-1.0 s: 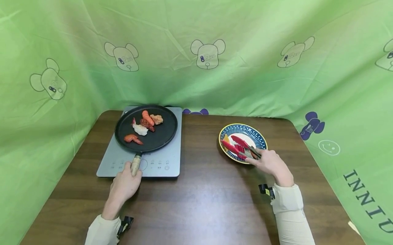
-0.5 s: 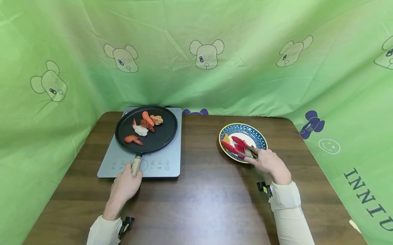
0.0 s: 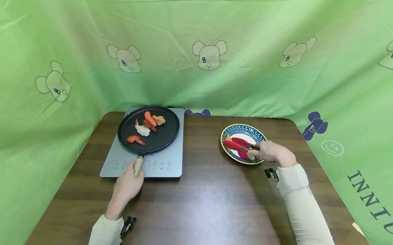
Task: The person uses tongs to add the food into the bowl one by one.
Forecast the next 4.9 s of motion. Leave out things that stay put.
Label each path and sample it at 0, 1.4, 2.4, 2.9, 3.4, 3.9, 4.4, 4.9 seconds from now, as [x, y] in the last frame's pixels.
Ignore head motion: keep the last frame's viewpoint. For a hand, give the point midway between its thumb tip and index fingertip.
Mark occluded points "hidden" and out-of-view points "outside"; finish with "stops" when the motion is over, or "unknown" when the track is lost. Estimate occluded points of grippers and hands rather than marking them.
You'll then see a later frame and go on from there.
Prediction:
red-tipped metal tongs: [242, 146] [249, 143] [257, 140] [248, 141] [233, 139] [216, 135] [201, 132] [186, 132]
yellow food slice: [228, 141] [234, 132] [240, 125] [231, 126] [214, 125] [197, 122] [179, 121] [164, 122]
right hand: [257, 156] [264, 149] [269, 149] [261, 151] [245, 148] [229, 144] [213, 138] [198, 138]

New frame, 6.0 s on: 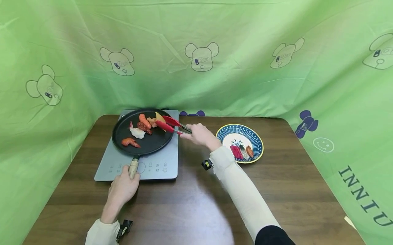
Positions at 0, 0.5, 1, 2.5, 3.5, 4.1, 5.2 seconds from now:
red-tipped metal tongs: [174, 127] [174, 125] [174, 125] [203, 136] [242, 137] [247, 150] [247, 154]
right hand: [186, 131] [185, 130] [185, 130] [219, 148] [257, 144] [262, 156] [263, 163]

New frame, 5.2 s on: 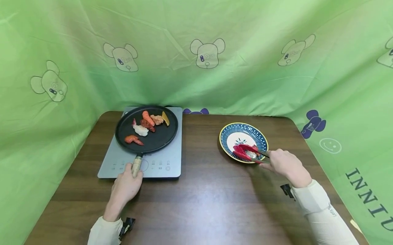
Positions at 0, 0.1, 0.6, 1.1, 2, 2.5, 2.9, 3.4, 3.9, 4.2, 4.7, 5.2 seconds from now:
red-tipped metal tongs: [252, 154] [252, 153] [252, 153] [248, 149] [249, 143] [247, 139] [242, 136] [231, 132] [216, 131] [208, 131] [201, 131] [195, 132]
magenta ridged food piece: [240, 151] [240, 151] [239, 149] [236, 144] [237, 137] [235, 130] [228, 127] [217, 123] [202, 121] [194, 121] [186, 123] [180, 123]
right hand: [269, 164] [269, 165] [269, 165] [265, 160] [265, 157] [262, 152] [257, 150] [245, 147] [230, 145] [224, 145] [216, 144] [209, 144]

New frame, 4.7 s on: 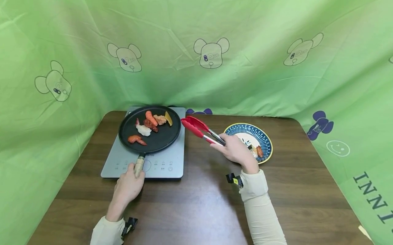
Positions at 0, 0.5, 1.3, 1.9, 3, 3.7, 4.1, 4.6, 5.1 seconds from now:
red-tipped metal tongs: [204, 132] [198, 133] [182, 138] [167, 137] [154, 134] [156, 134] [169, 134] [197, 136] [223, 140]
magenta ridged food piece: [189, 123] [182, 123] [167, 130] [152, 131] [141, 130] [142, 135] stops
right hand: [219, 145] [212, 145] [197, 149] [184, 148] [169, 143] [172, 142] [186, 144] [213, 148] [238, 154]

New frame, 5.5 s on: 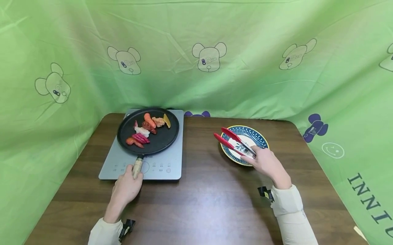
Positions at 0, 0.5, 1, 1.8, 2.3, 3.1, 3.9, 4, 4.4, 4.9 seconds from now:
red-tipped metal tongs: [237, 144] [250, 152] [265, 157] [270, 158] [269, 154] [270, 150] [268, 148] [268, 147] [261, 141] [249, 136]
orange-brown food piece: [257, 153] [257, 153] [257, 153] [257, 153] [256, 149] [256, 145] [255, 140] [254, 138] [246, 130] [232, 124]
right hand: [251, 158] [265, 160] [281, 163] [287, 168] [284, 161] [284, 162] [280, 156] [279, 155] [273, 149] [262, 143]

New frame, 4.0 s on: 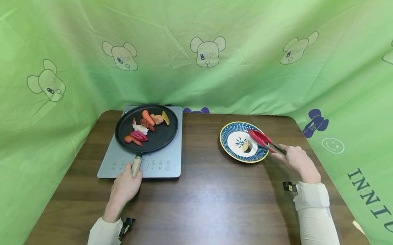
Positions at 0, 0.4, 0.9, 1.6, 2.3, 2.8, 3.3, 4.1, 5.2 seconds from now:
red-tipped metal tongs: [268, 144] [261, 138] [249, 133] [236, 129] [220, 130] [209, 132] [202, 133] [185, 139] [173, 141]
orange-brown food piece: [254, 135] [246, 127] [232, 121] [218, 117] [202, 118] [189, 122] [182, 123] [166, 132] [155, 135]
right hand: [279, 152] [273, 146] [262, 140] [247, 137] [231, 139] [220, 141] [213, 141] [198, 147] [186, 147]

